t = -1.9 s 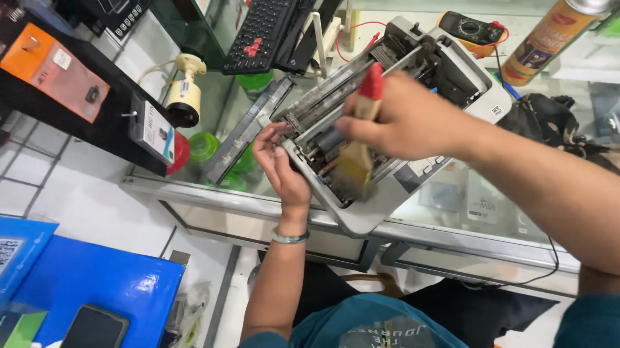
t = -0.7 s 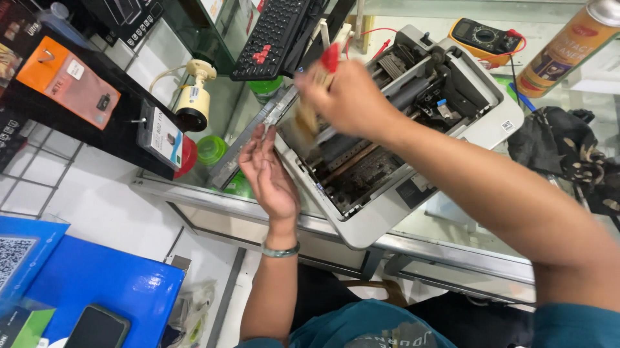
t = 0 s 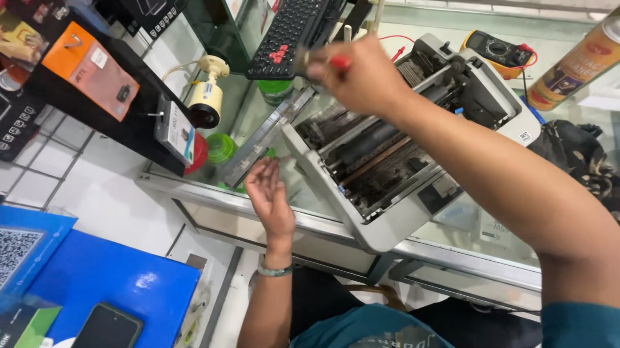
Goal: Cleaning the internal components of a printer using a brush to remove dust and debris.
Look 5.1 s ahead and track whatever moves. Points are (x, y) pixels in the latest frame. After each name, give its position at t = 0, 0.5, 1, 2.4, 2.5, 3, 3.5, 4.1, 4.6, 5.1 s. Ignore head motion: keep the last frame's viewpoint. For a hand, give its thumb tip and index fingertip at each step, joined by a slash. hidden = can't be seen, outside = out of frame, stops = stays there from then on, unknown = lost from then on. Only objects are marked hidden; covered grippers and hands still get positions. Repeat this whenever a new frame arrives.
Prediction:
wooden paintbrush with red-tipped handle: (318, 64) (384, 32) outside (380, 54) (399, 14) (330, 75) (365, 30) (437, 24) (423, 7) (423, 29)
left hand: (278, 182)/(266, 168) (276, 184)/(272, 167) (290, 179)/(283, 161) (283, 183)/(274, 168) stops
right hand: (313, 64)/(313, 78) (371, 35)/(374, 37) outside (375, 34)/(381, 62) (395, 0)/(398, 20) (333, 63)/(330, 74) (362, 29)/(360, 39) outside/(444, 19) outside/(428, 19) (414, 18)/(436, 36)

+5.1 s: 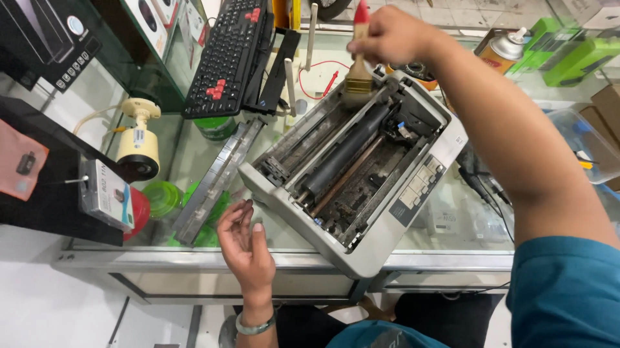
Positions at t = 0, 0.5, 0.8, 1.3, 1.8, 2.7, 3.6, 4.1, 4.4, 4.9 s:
wooden paintbrush with red-tipped handle: (359, 56) (356, 21) (353, 21) (336, 15) (360, 47) (353, 45) (279, 124) (271, 91) (259, 94) (324, 75)
right hand: (349, 46)/(372, 62) (350, 11)/(365, 32) (353, 0)/(358, 26) outside/(358, 13) (352, 33)/(370, 39) (347, 32)/(372, 46) (268, 124)/(283, 136) (267, 81)/(272, 101) (259, 88)/(259, 100) (319, 70)/(319, 80)

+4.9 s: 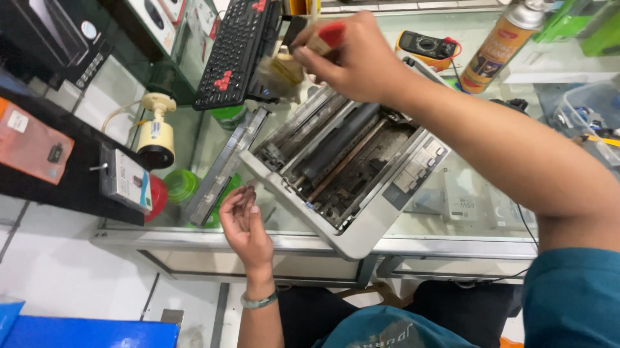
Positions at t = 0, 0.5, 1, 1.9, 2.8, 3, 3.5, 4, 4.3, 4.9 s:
wooden paintbrush with red-tipped handle: (302, 56) (469, 35) (392, 95) (591, 86) (487, 160) (493, 160) (472, 168) (407, 190) (587, 66) (584, 186)
left hand: (252, 208)/(242, 197) (254, 207)/(246, 196) (263, 205)/(253, 194) (265, 205)/(256, 194) (279, 214)/(259, 193) (280, 214)/(260, 193) (285, 213)/(259, 191) (279, 210)/(259, 192) (263, 202)/(249, 186) (299, 191)/(280, 164)
right hand: (295, 52)/(300, 61) (474, 36)/(466, 28) (394, 95)/(386, 93) (608, 120)/(592, 106) (480, 186)/(481, 168) (482, 187)/(483, 169) (468, 181)/(469, 170) (419, 175)/(404, 186) (605, 59)/(590, 72) (560, 200)/(564, 185)

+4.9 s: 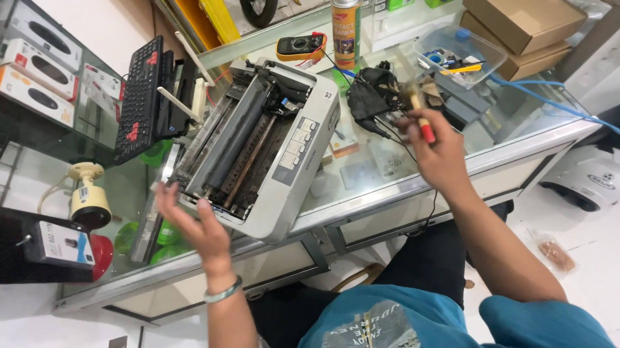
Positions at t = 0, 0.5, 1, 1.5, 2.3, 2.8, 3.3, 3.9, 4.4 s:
wooden paintbrush with red-tipped handle: (418, 110) (346, 154) (355, 136) (376, 130) (371, 117) (363, 118) (366, 59) (380, 46) (373, 52)
open grey dot-matrix printer: (254, 150) (273, 137) (280, 136) (294, 127) (297, 123) (308, 119) (295, 130) (288, 133) (288, 133)
left hand: (197, 194)/(174, 178) (244, 198)/(233, 183) (299, 205)/(265, 187) (343, 204)/(301, 180) (341, 221)/(318, 188) (167, 230)/(169, 213) (197, 114)/(196, 109) (206, 125)/(203, 120) (208, 126)/(206, 121)
right hand: (408, 128)/(406, 115) (334, 173)/(338, 152) (351, 153)/(358, 136) (382, 132)/(375, 123) (380, 115)/(373, 109) (370, 119)/(366, 111) (370, 48)/(367, 55) (394, 38)/(386, 41) (386, 44)/(381, 47)

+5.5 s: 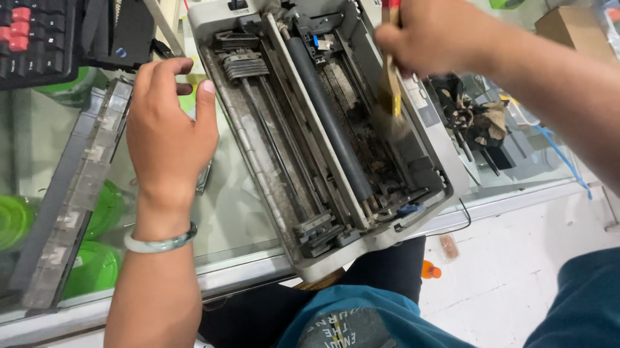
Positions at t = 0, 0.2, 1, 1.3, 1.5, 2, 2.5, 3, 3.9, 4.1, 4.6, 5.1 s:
wooden paintbrush with red-tipped handle: (391, 70) (417, 75) (394, 121) (383, 33) (396, 64) (375, 15) (355, 10) (438, 16) (393, 83) (421, 55) (397, 57) (408, 73)
left hand: (204, 86)/(191, 68) (203, 85)/(192, 67) (201, 83)/(190, 67) (197, 81)/(186, 67) (196, 80)/(187, 67) (193, 81)/(179, 62) (191, 78)/(180, 65) (189, 80)/(181, 64) (191, 80)/(182, 64) (191, 80)/(182, 65) (191, 78)/(182, 64) (194, 86)/(187, 70)
right hand: (378, 29)/(401, 64) (415, 31)/(427, 68) (363, 92)/(402, 110) outside/(401, 28) (383, 30)/(410, 56) outside/(374, 8) outside (437, 1)/(441, 23) (385, 57)/(401, 72) (432, 11)/(442, 35) (399, 18)/(428, 42) (399, 36)/(426, 60)

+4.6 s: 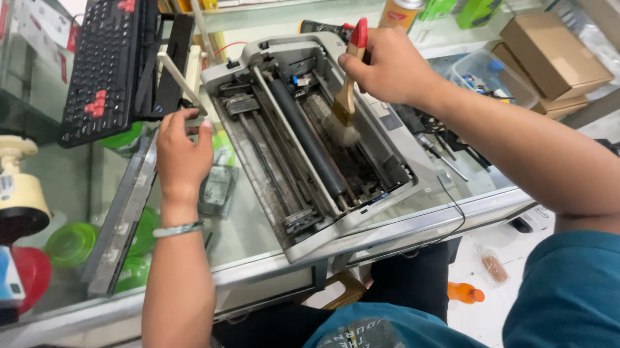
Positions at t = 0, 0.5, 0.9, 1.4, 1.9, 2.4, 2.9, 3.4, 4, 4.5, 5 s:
wooden paintbrush with red-tipped handle: (349, 83) (356, 93) (354, 105) (344, 77) (329, 118) (351, 55) (326, 112) (382, 64) (379, 77) (397, 86) (399, 79)
right hand: (344, 57)/(368, 69) (343, 69)/(367, 81) (346, 83)/(354, 93) (341, 62)/(346, 69) (306, 94)/(331, 99) (346, 20)/(358, 43) (307, 91)/(320, 97) (396, 35)/(393, 51) (394, 52)/(389, 62) (414, 81)/(396, 76) (419, 78)/(402, 70)

